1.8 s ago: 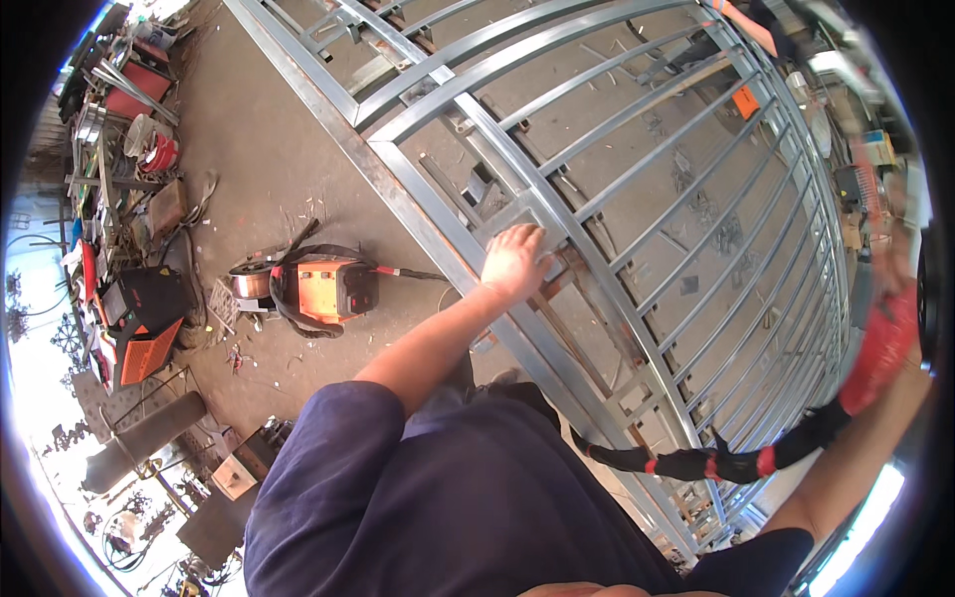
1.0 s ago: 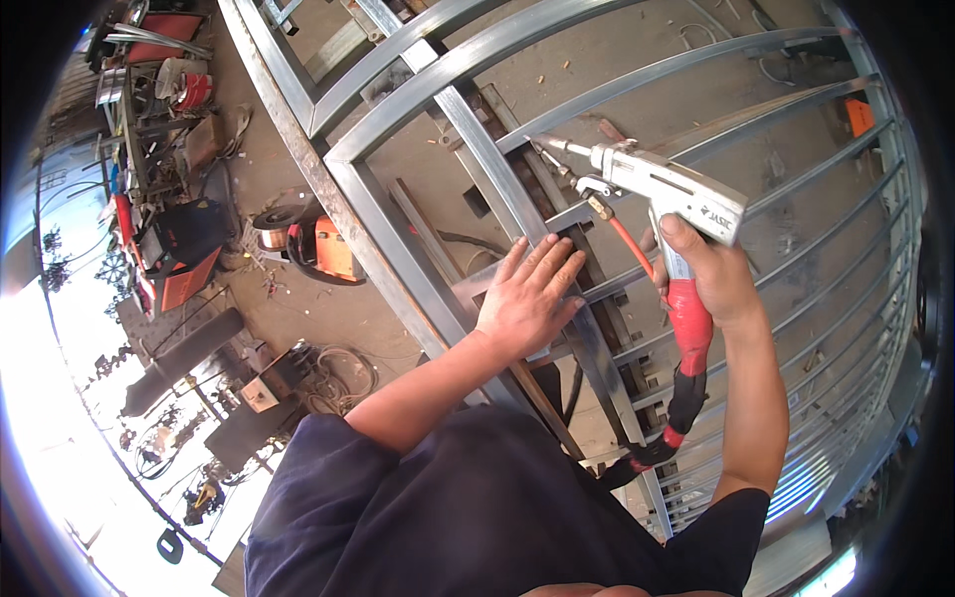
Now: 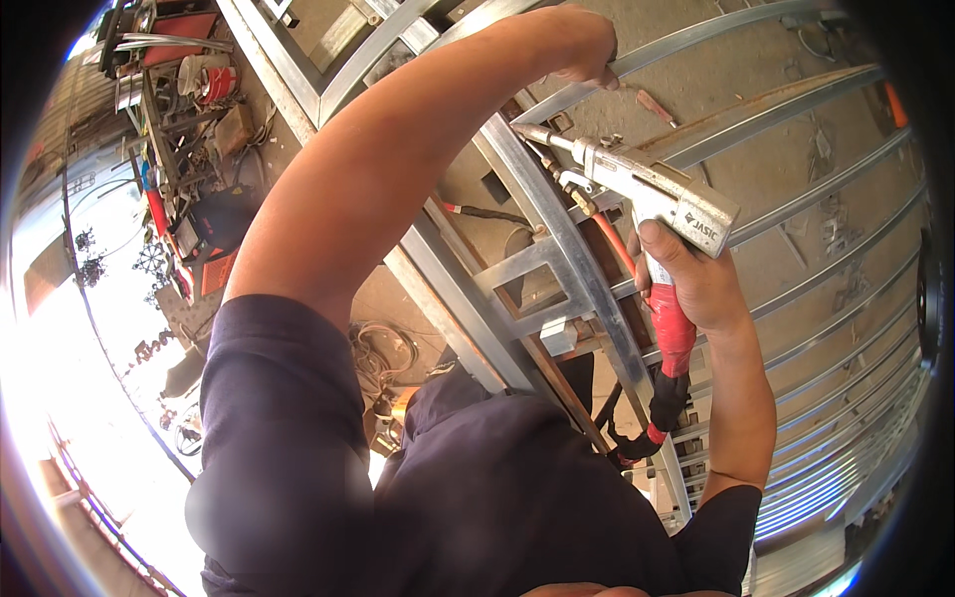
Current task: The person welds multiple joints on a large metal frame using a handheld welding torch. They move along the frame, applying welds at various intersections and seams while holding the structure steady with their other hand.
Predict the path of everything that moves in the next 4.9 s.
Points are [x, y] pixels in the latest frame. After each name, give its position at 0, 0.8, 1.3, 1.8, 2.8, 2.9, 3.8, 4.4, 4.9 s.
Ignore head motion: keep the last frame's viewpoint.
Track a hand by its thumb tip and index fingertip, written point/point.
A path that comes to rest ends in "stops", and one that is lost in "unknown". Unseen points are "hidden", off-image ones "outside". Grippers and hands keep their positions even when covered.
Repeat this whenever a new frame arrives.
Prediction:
silver handheld welding torch with red grip: [657, 201] [654, 210] [661, 212] [707, 285] [690, 303] [690, 303] [694, 315] [709, 370] [710, 373]
left hand: [604, 89]/[588, 68] [606, 80]/[596, 72] [618, 78]/[611, 69] [659, 104]/[654, 83] [648, 162]/[662, 141] [647, 162]/[662, 141] [644, 153]/[652, 135] [690, 245]/[695, 211] [692, 246]/[697, 212]
right hand: [646, 221]/[634, 220] [634, 234]/[631, 231] [639, 238]/[637, 231] [695, 311]/[684, 291] [673, 328]/[665, 313] [673, 328]/[665, 313] [673, 343]/[669, 317] [697, 398]/[690, 370] [694, 401]/[690, 374]

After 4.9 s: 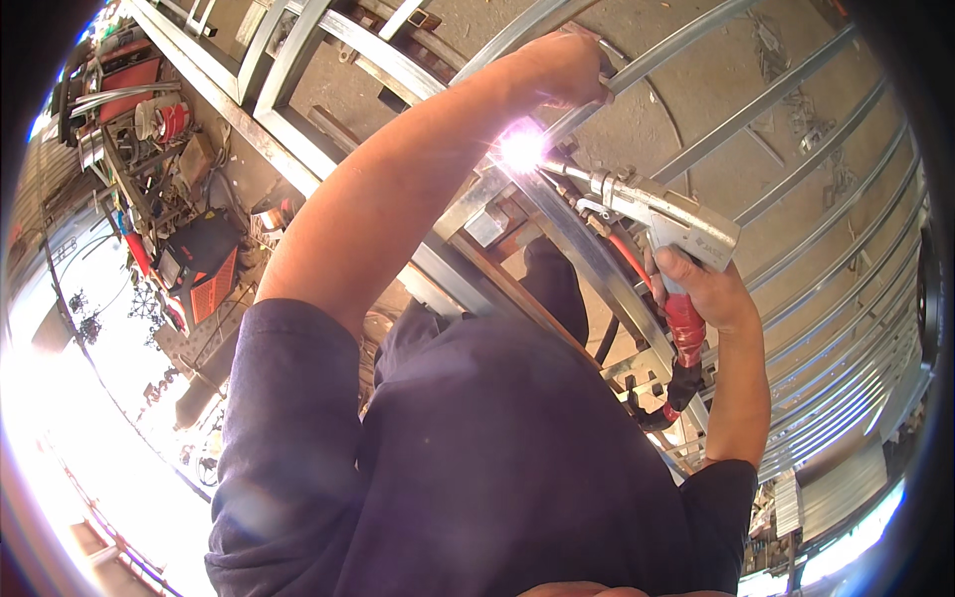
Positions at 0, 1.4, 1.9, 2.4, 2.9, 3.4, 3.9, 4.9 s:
silver handheld welding torch with red grip: [670, 222] [706, 294] [706, 293] [705, 292] [706, 292] [713, 302] [727, 345] [726, 340]
left hand: [607, 101]/[608, 75] [650, 111]/[649, 82] [648, 161]/[653, 136] [652, 164]/[656, 138] [649, 163]/[651, 137] [648, 159]/[650, 130] [689, 226]/[693, 199] [678, 217]/[688, 195]
right hand: [658, 254]/[650, 234] [707, 321]/[691, 299] [698, 321]/[687, 301] [697, 320]/[686, 304] [698, 322]/[687, 306] [710, 330]/[697, 311] [719, 370]/[711, 355] [713, 364]/[708, 348]

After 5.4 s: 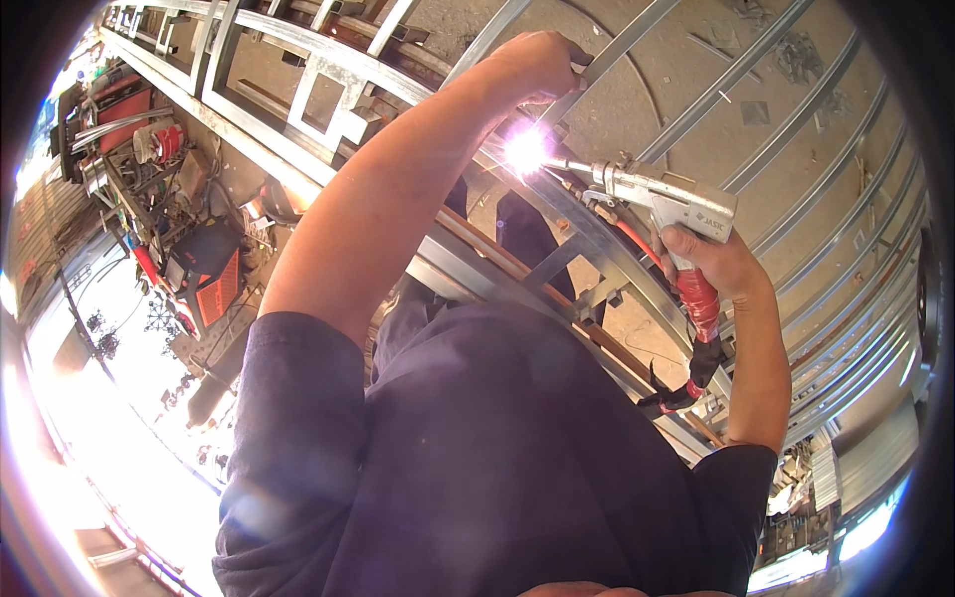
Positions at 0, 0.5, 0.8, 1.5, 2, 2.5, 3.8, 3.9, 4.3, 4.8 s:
silver handheld welding torch with red grip: [671, 203] [716, 261] [710, 263] [710, 266] [713, 270] [721, 288] [336, 120] [329, 118] [333, 122] [331, 129]
left hand: [576, 83]/[588, 64] [643, 119]/[646, 90] [649, 154]/[655, 121] [643, 150]/[652, 121] [646, 150]/[656, 121] [650, 146]/[655, 117] [383, 105]/[326, 74] [381, 104]/[327, 69] stops
right hand: [663, 234]/[655, 225] [712, 289]/[700, 271] [703, 293]/[693, 271] [703, 297]/[691, 277] [706, 300]/[696, 279] [716, 319]/[708, 296] [331, 154]/[335, 101] [328, 151]/[325, 96] [336, 149]/[327, 94] [340, 149]/[320, 98]

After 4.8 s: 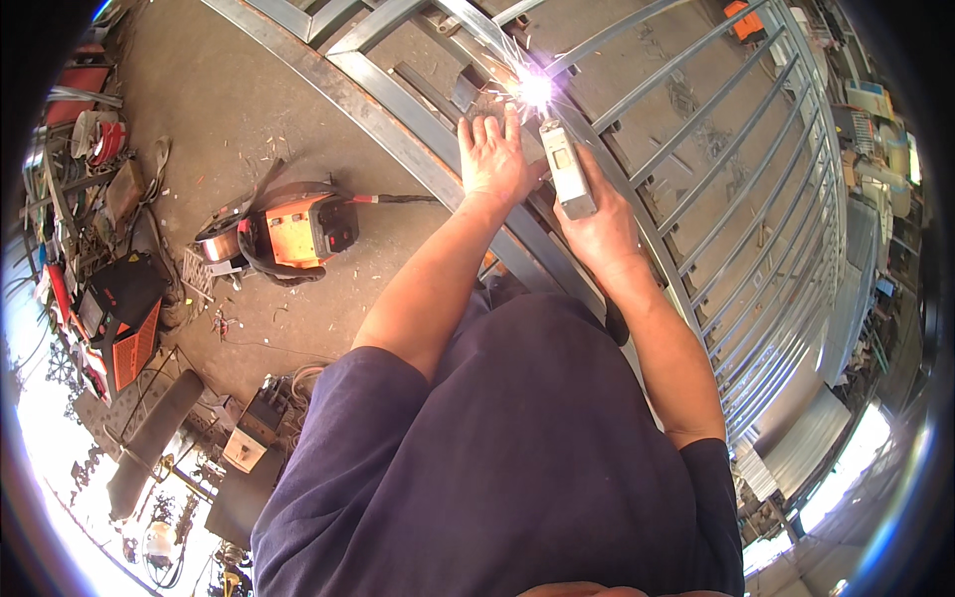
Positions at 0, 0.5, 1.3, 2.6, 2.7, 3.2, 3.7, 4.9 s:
silver handheld welding torch with red grip: [569, 173] [573, 178] [588, 233] [625, 268] [634, 260] [581, 180] [574, 179] [621, 192]
left hand: [544, 164]/[504, 106] [544, 161]/[504, 104] [547, 165]/[505, 105] [486, 148]/[439, 106] [414, 145]/[362, 145] [386, 149]/[380, 169] [385, 149]/[373, 176] [382, 149]/[372, 174]
right hand: [562, 194]/[578, 143] [568, 198]/[585, 147] [585, 265]/[605, 205] [611, 298]/[632, 241] [621, 289]/[626, 233] [581, 212]/[571, 200] [575, 209]/[562, 202] [619, 226]/[611, 219]

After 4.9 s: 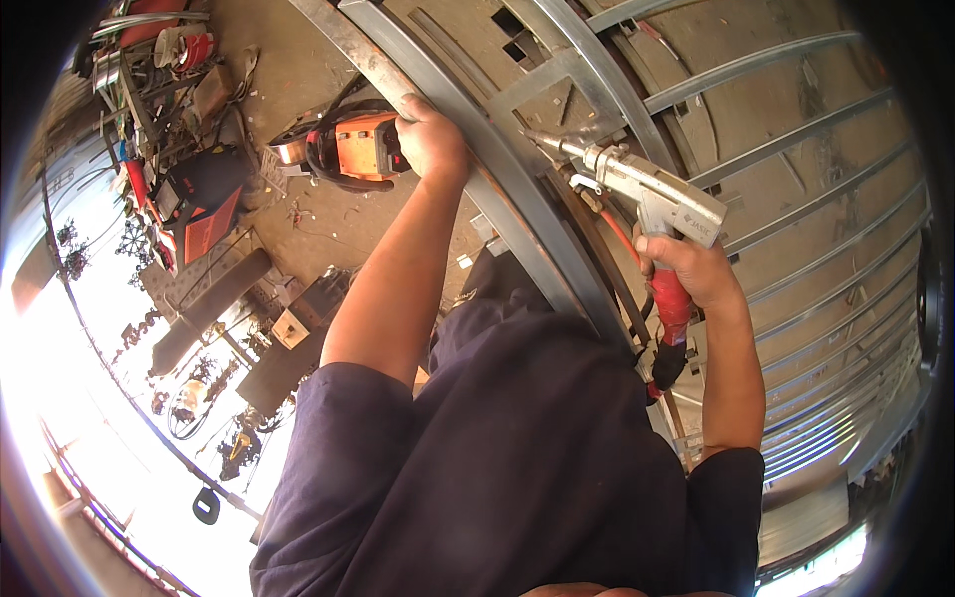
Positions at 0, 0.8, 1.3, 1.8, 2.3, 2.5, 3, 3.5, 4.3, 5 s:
silver handheld welding torch with red grip: [658, 199] [643, 225] [646, 231] [651, 239] [744, 418] [724, 452] [688, 410] [684, 400] [683, 399] [683, 424]
left hand: [406, 95]/[408, 114] [406, 93]/[407, 114] [404, 96]/[409, 113] [409, 91]/[410, 113] [419, 89]/[406, 99] [620, 268]/[614, 229] [672, 352]/[672, 295] stops
right hand: [638, 242]/[636, 228] [631, 265]/[627, 243] [631, 270]/[631, 258] [636, 283]/[637, 272] [712, 434]/[719, 425] [703, 463]/[725, 442] [679, 417]/[707, 398] [676, 405]/[703, 390] [673, 405]/[702, 390] [671, 432]/[701, 418]

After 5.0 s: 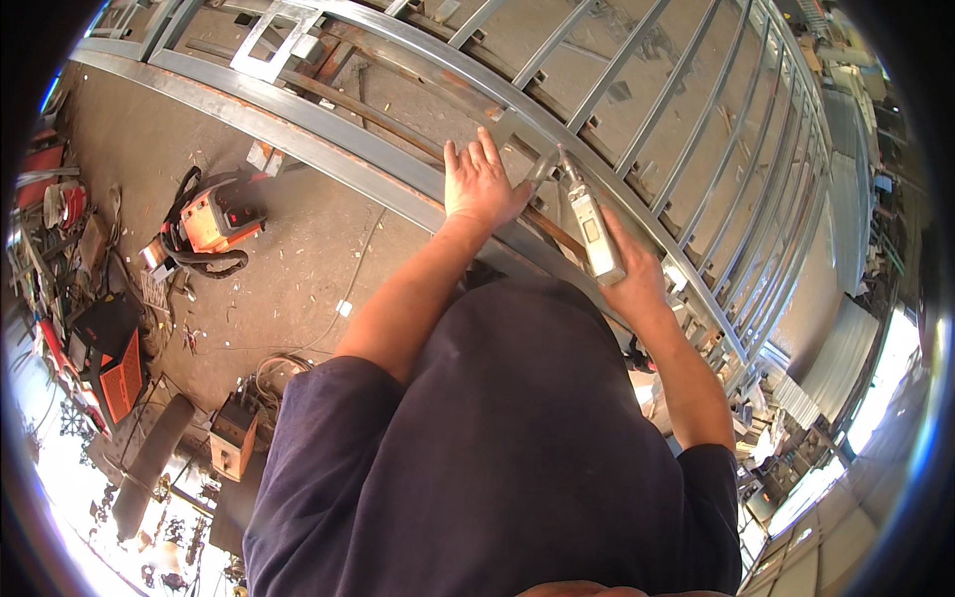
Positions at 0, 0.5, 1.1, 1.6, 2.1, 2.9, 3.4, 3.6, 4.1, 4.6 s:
silver handheld welding torch with red grip: [594, 234] [587, 233] [592, 238] [625, 256] [588, 192] [566, 186] [569, 190] [571, 191] [609, 215] [605, 222]
left hand: [529, 184]/[478, 127] [530, 184]/[478, 128] [532, 185]/[478, 127] [504, 175]/[450, 122] [382, 170]/[344, 206] [380, 171]/[341, 214] [379, 169]/[338, 211] stops
right hand: [594, 263]/[602, 203] [589, 263]/[599, 204] [593, 264]/[601, 205] [620, 289]/[629, 225] [596, 227]/[580, 208] [573, 217]/[550, 203] [574, 224]/[554, 208] [575, 225]/[556, 208] [615, 244]/[599, 230] [612, 256]/[592, 239]

